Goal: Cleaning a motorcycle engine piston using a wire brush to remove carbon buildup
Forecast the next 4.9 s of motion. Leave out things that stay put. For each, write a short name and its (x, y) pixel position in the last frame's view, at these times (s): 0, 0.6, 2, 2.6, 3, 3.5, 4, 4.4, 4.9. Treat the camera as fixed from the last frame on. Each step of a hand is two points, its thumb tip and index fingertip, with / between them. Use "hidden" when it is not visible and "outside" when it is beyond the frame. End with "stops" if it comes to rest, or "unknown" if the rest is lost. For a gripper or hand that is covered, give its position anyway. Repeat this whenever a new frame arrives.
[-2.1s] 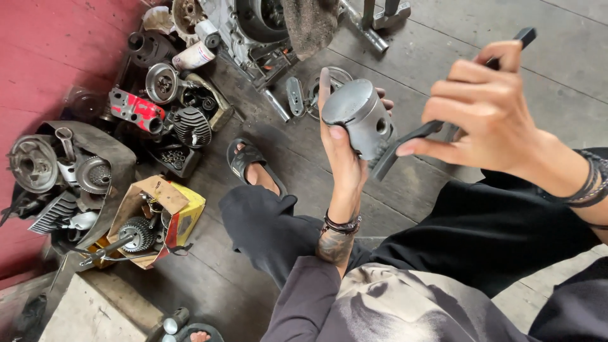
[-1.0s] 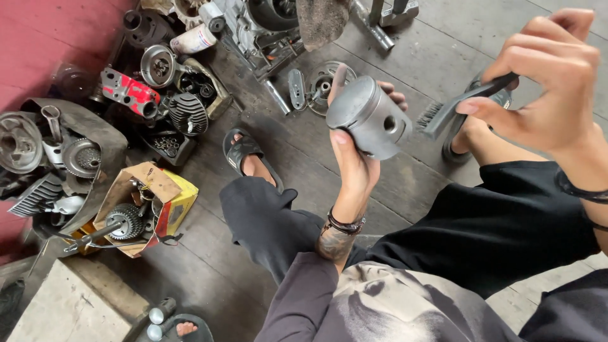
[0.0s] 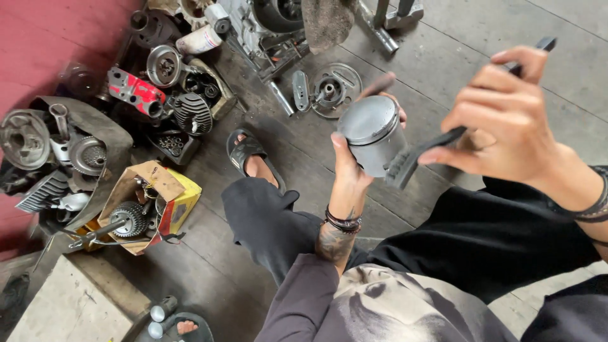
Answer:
silver engine piston: (374, 135) (403, 113) (400, 129) (393, 118) (409, 130) (390, 123) (399, 129) (397, 140) (406, 140)
black-handled wire brush: (464, 125) (455, 129) (499, 84) (512, 65) (486, 89) (477, 76) (473, 95) (474, 126) (502, 126)
left hand: (335, 140)/(391, 79) (389, 132)/(376, 70) (398, 143)/(379, 71) (423, 139)/(346, 71) (421, 145)/(406, 102) (396, 139)/(387, 98) (408, 145)/(398, 101) (417, 152)/(400, 112) (401, 158)/(423, 128)
right hand: (415, 162)/(454, 137) (416, 155)/(450, 127) (467, 110)/(497, 90) (480, 85)/(518, 62) (452, 114)/(485, 92) (458, 89)/(483, 72) (439, 111)/(477, 94) (422, 161)/(454, 133) (443, 163)/(484, 134)

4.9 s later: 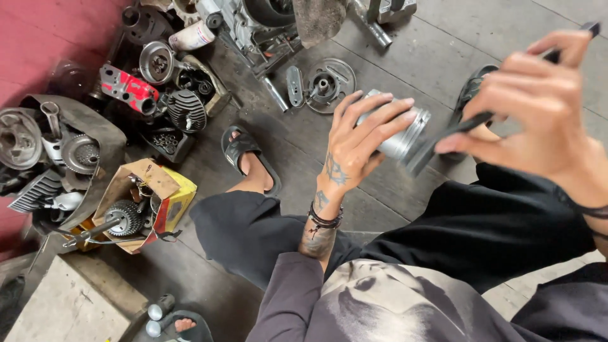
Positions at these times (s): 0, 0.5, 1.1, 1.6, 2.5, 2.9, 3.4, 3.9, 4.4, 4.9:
silver engine piston: (394, 128) (414, 142) (340, 123) (310, 103) (329, 112) (347, 120) (364, 125) (369, 117) (372, 121) (375, 121)
black-handled wire brush: (489, 112) (505, 111) (451, 25) (311, 18) (394, 63) (418, 88) (445, 87) (453, 84) (466, 66) (459, 81)
left hand: (389, 146)/(410, 116) (377, 144)/(402, 112) (360, 149)/(306, 85) (344, 105)/(335, 63) (294, 108)/(326, 68) (331, 133)/(334, 62) (355, 151)/(347, 67) (375, 147)/(345, 71) (368, 151)/(352, 69) (373, 147)/(355, 72)
right hand: (432, 151)/(472, 121) (450, 147)/(482, 122) (458, 29)/(458, 35) (345, 12)/(335, 2) (373, 81)/(408, 65) (396, 110)/(424, 93) (428, 111)/(450, 93) (429, 109)/(467, 85) (440, 88)/(470, 75) (432, 104)/(469, 82)

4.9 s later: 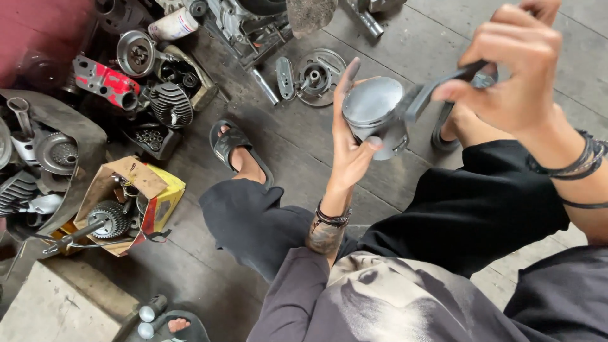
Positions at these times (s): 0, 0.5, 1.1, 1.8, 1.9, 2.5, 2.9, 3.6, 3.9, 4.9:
silver engine piston: (376, 117) (362, 102) (370, 105) (389, 128) (381, 131) (381, 110) (359, 108) (397, 112) (427, 97) (437, 112)
black-handled wire brush: (461, 75) (500, 23) (455, 70) (465, 53) (495, 38) (493, 39) (482, 70) (467, 101) (500, 54) (522, 60)
left hand: (377, 144)/(354, 65) (323, 94)/(386, 66) (350, 126)/(387, 76) (399, 164)/(393, 77) (373, 140)/(396, 68) (349, 118)/(371, 71) (314, 98)/(381, 87) (358, 121)/(387, 88) (392, 137)/(390, 83) (424, 152)/(395, 110)
right hand: (434, 99)/(469, 76) (494, 12)/(499, 27) (433, 75)/(454, 73) (454, 52)/(465, 51) (487, 38)/(485, 37) (466, 60)/(481, 48) (452, 71)/(460, 73) (434, 96)/(422, 83) (456, 70)/(437, 70) (459, 82)/(440, 81)

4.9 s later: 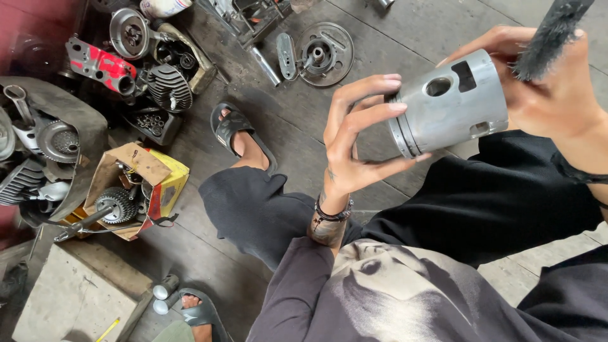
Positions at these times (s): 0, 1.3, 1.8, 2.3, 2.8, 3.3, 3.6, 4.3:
silver engine piston: (447, 105) (441, 107) (450, 115) (448, 122) (446, 137) (455, 166) (464, 169) (472, 175)
black-handled wire brush: (553, 40) (554, 46) (565, 66) (568, 89) (548, 144) (555, 180) (565, 184) (569, 189)
left hand: (430, 152)/(398, 106) (424, 152)/(388, 92) (420, 186)/(395, 105) (412, 179)/(394, 92) (404, 171)/(404, 92) (407, 188)/(420, 116) (419, 196)/(424, 117) (436, 209)/(433, 115)
right hand: (475, 66)/(453, 66) (477, 65)/(454, 68) (479, 65)/(452, 77) (480, 68)/(451, 85) (482, 90)/(457, 88) (507, 161)/(470, 123) (522, 173)/(478, 129) (514, 171)/(485, 136)

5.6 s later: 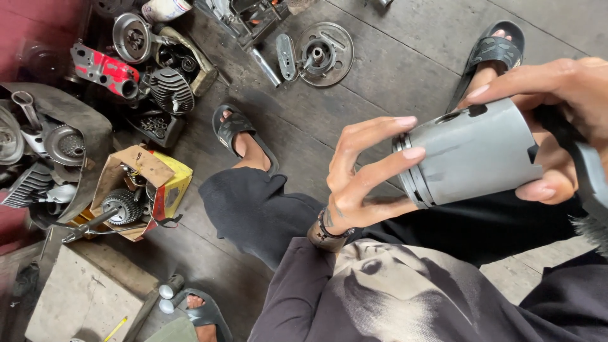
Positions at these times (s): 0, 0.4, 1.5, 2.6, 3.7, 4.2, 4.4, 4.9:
silver engine piston: (467, 154) (462, 157) (483, 152) (468, 152) (406, 124) (395, 120) (390, 119) (378, 113)
black-handled wire brush: (575, 147) (570, 155) (579, 137) (576, 151) (523, 124) (506, 115) (536, 59) (547, 89)
left hand: (429, 195)/(416, 151) (449, 201)/(403, 151) (440, 204)/(408, 160) (433, 203)/(410, 171) (415, 165)/(358, 156) (404, 163)/(359, 154) (407, 156)/(346, 147) (351, 159)/(345, 75)
right hand: (516, 194)/(474, 91) (508, 186)/(469, 100) (546, 193)/(478, 89) (529, 185)/(468, 96) unknown

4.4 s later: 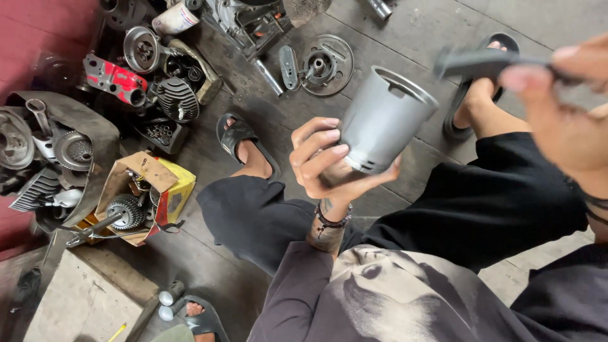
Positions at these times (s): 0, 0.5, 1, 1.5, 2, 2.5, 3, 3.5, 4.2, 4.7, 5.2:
silver engine piston: (385, 121) (374, 116) (373, 123) (370, 123) (367, 127) (367, 126) (371, 133) (380, 130) (377, 119) (379, 120) (385, 122)
black-handled wire brush: (523, 66) (533, 94) (445, 141) (446, 140) (451, 134) (470, 112) (481, 99) (494, 80) (486, 78) (498, 70) (510, 46)
left hand: (401, 156)/(343, 147) (348, 158)/(343, 82) (339, 146)/(359, 68) (341, 144)/(353, 68) (350, 155)/(341, 83) (353, 165)/(336, 88) (358, 174)/(341, 92) (384, 176)/(341, 109) (387, 160)/(340, 98) (383, 159)/(341, 93) (382, 164)/(346, 92)
right hand: (511, 88)/(520, 86) (529, 103)/(529, 74) (445, 126)/(434, 133) (440, 126)/(433, 130) (447, 120)/(434, 130) (466, 97)/(456, 102) (470, 112)/(471, 102) (475, 91)/(479, 92) (459, 93)/(465, 93) (464, 82)/(475, 80) (483, 61)/(497, 53)

